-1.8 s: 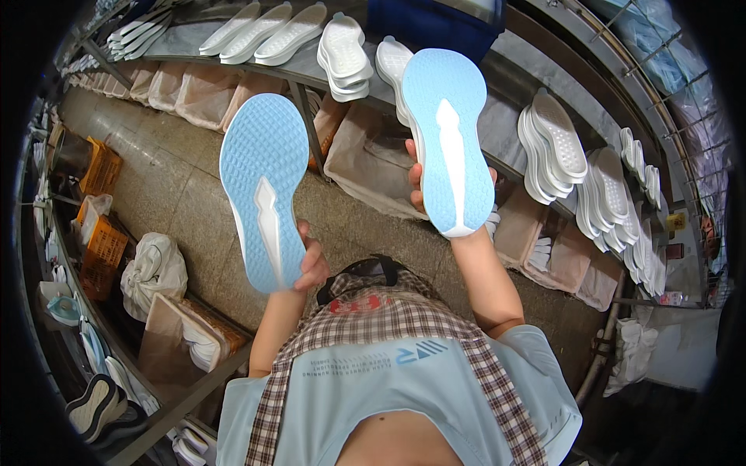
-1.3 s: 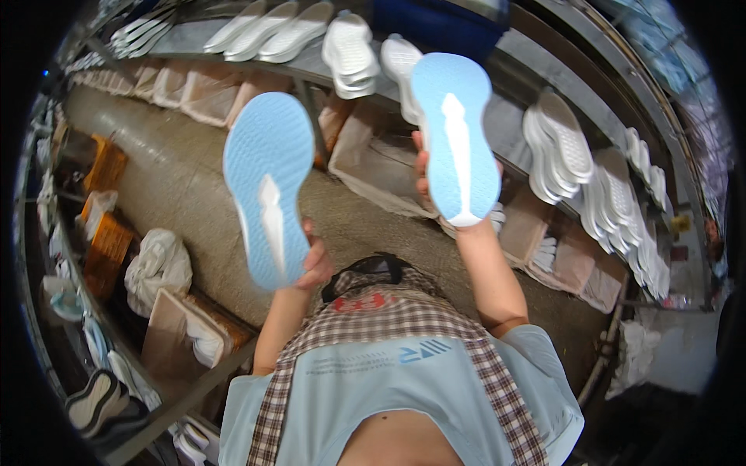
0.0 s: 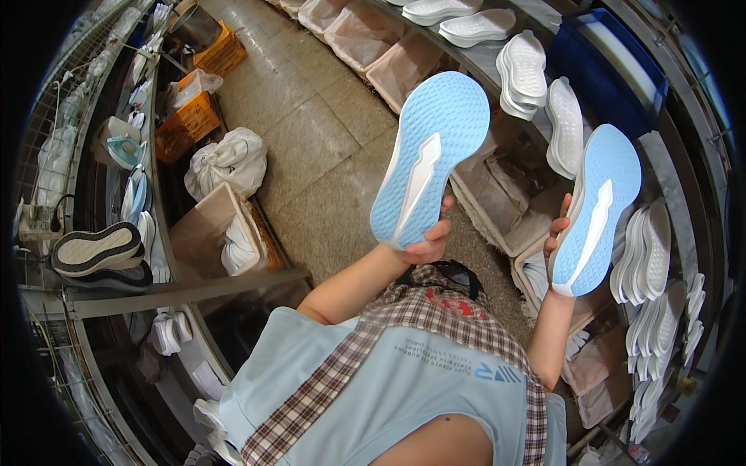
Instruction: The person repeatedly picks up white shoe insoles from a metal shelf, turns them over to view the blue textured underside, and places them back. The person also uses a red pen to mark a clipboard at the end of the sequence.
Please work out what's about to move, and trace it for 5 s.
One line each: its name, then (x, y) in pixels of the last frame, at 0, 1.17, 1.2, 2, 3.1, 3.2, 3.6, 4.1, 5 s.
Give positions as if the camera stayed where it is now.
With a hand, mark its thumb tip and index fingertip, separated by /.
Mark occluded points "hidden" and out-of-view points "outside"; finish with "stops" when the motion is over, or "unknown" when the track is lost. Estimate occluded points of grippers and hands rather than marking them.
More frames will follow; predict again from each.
white shoe sole with blue tread: (429, 157) (636, 187) stops
white shoe sole with blue tread: (596, 210) (628, 303) (627, 297) (464, 185) (554, 166) (549, 166) (535, 166) (523, 167) (515, 158)
white shoe sole with blue tread: (564, 126) (564, 126) (564, 126) (572, 132) (649, 277) (648, 276) (641, 269) (630, 260) (618, 219)
left hand: (410, 192)/(450, 201) (599, 226)/(600, 194) (598, 233)/(598, 199) (457, 201)/(444, 163) (548, 172)/(538, 138) (543, 172)/(533, 138) (529, 171)/(521, 137) (516, 173)/(512, 142) (509, 172)/(507, 139)
right hand: (612, 257)/(588, 196) (611, 346)/(621, 294) (608, 337)/(618, 289) (579, 164)/(571, 163) (606, 298)/(595, 283) (605, 295)/(597, 276) (607, 286)/(602, 260) (604, 272)/(601, 248) (590, 253)/(590, 235)

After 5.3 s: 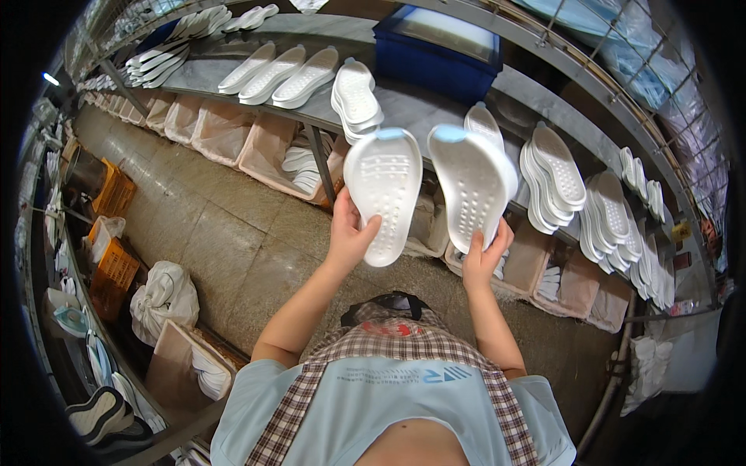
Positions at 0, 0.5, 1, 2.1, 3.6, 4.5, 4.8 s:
white shoe sole with blue tread: (483, 122) (483, 122) (483, 122) (587, 144) (238, 364) outside outside
white shoe sole with blue tread: (384, 195) (383, 202) (409, 206) (424, 105) stops
white shoe sole with blue tread: (473, 186) (472, 190) (435, 203) (422, 128) stops
stack of white shoe soles: (552, 177) (552, 177) (552, 177) (558, 176) (221, 356) outside outside
left hand: (378, 218)/(356, 180) (377, 223)/(357, 186) (408, 201)/(402, 179) (557, 145)/(526, 143) (257, 351)/(216, 342) outside outside
right hand: (475, 232)/(497, 216) (474, 235)/(498, 220) (436, 255)/(453, 225) (600, 170)/(594, 164) unknown

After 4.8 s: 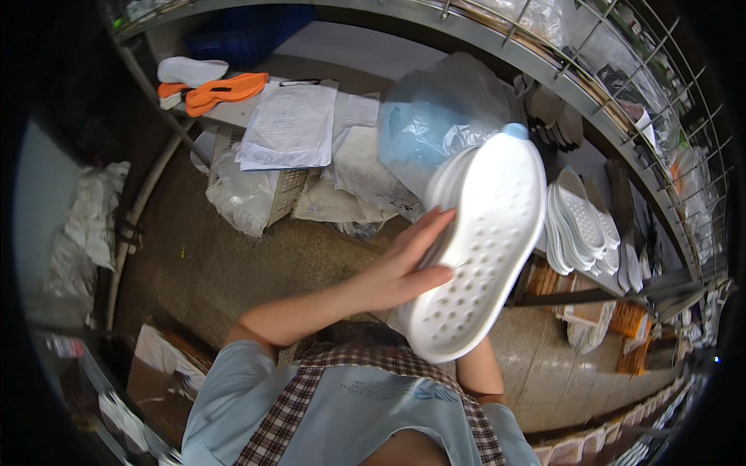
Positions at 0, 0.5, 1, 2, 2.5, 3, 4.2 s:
white shoe sole with blue tread: (481, 245) (500, 114) (430, 100) (429, 101) (433, 113) (433, 113) hidden
stack of white shoe soles: (445, 192) (482, 146) (466, 117) (472, 122) (472, 122) (472, 122) hidden
left hand: (447, 277)/(449, 214) (482, 87)/(491, 93) (437, 98)/(440, 103) (415, 137)/(406, 109) (474, 349)/(489, 338) (505, 382)/(508, 376) (602, 343)/(600, 342)

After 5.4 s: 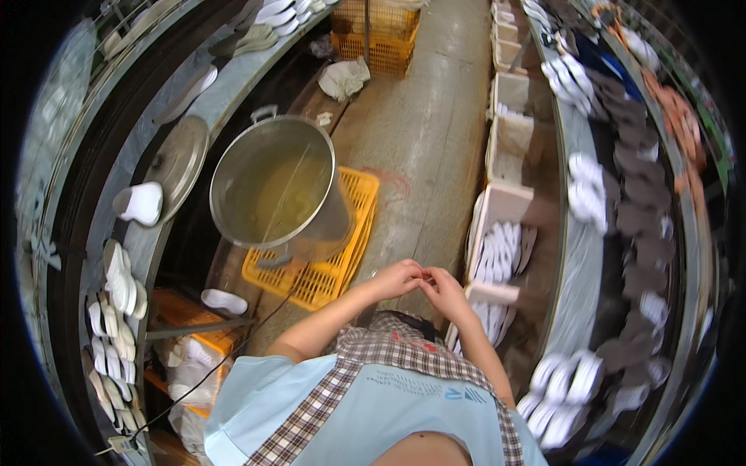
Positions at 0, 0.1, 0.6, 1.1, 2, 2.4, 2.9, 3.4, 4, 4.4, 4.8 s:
clear plastic bag: hidden hidden outside outside outside outside (439, 34) (466, 190) (377, 449) outside outside
left hand: (420, 284)/(424, 275) (442, 227)/(445, 220) (436, 57)/(439, 52) outside outside (422, 26)/(421, 27) (433, 51)/(423, 49) (462, 223)/(465, 223) (396, 438)/(396, 439) outside outside
right hand: (425, 283)/(426, 273) (453, 238)/(454, 228) (486, 100)/(484, 100) (480, 78)/(481, 81) (425, 7)/(421, 9) (394, 0)/(388, 3) (426, 80)/(419, 88) (422, 215)/(412, 223) (302, 422)/(308, 425) (222, 460)/(228, 464) outside

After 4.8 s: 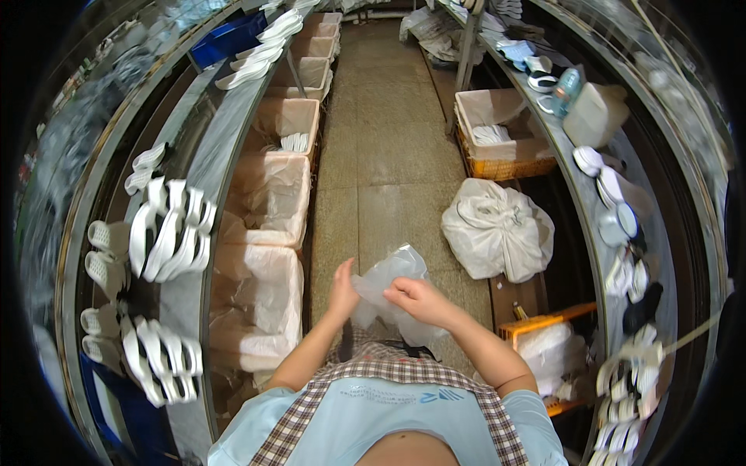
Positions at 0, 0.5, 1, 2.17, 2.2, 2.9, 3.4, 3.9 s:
white shoe sole with blue tread: (283, 23) (283, 23) (283, 23) (283, 23) (283, 23) (283, 23) (280, 25) (318, 8)
white shoe sole with blue tread: hidden (290, 27) (290, 27) (290, 27) (290, 27) (290, 27) (286, 29) (321, 15)
clear plastic bag: (394, 294) (391, 131) outside outside outside (335, 5) (311, 9) outside
left hand: (366, 285)/(353, 260) (341, 147)/(337, 143) (329, 26)/(325, 24) (379, 5)/(377, 9) (377, 6)/(374, 10) (325, 21)/(324, 25) (298, 24)/(296, 35) (326, 10)/(315, 17)
right hand: (389, 298)/(394, 293) (449, 147)/(445, 147) (426, 20)/(427, 12) outside outside/(423, 0) (319, 13)/(315, 14) (282, 24)/(277, 31) (319, 9)/(316, 17)

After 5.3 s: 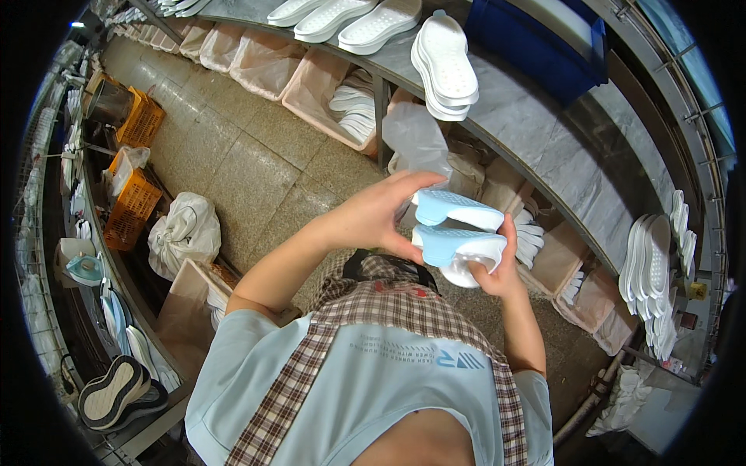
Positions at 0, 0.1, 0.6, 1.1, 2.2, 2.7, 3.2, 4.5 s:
white shoe sole with blue tread: (448, 58) (448, 58) (448, 58) (448, 58) (457, 128) (487, 285) (521, 396) outside
white shoe sole with blue tread: (435, 89) (435, 89) (435, 89) (435, 89) (427, 119) (493, 245) (533, 345) (556, 422)
clear plastic bag: (416, 142) (419, 141) (414, 152) (409, 200) (350, 137) (416, 190) (511, 307) (512, 435)
left hand: (420, 256)/(442, 179) (423, 256)/(445, 187) (425, 257)/(449, 199) (436, 306)/(480, 231) (426, 162)/(417, 139) (431, 272)/(463, 221) (482, 351)/(508, 319) (540, 408)/(526, 434)
right hand: (471, 262)/(506, 211) (467, 257)/(510, 217) (460, 258)/(493, 214) (419, 234)/(419, 209) (451, 159)/(462, 148) (469, 283)/(486, 258) (520, 388)/(526, 368) outside/(506, 463)

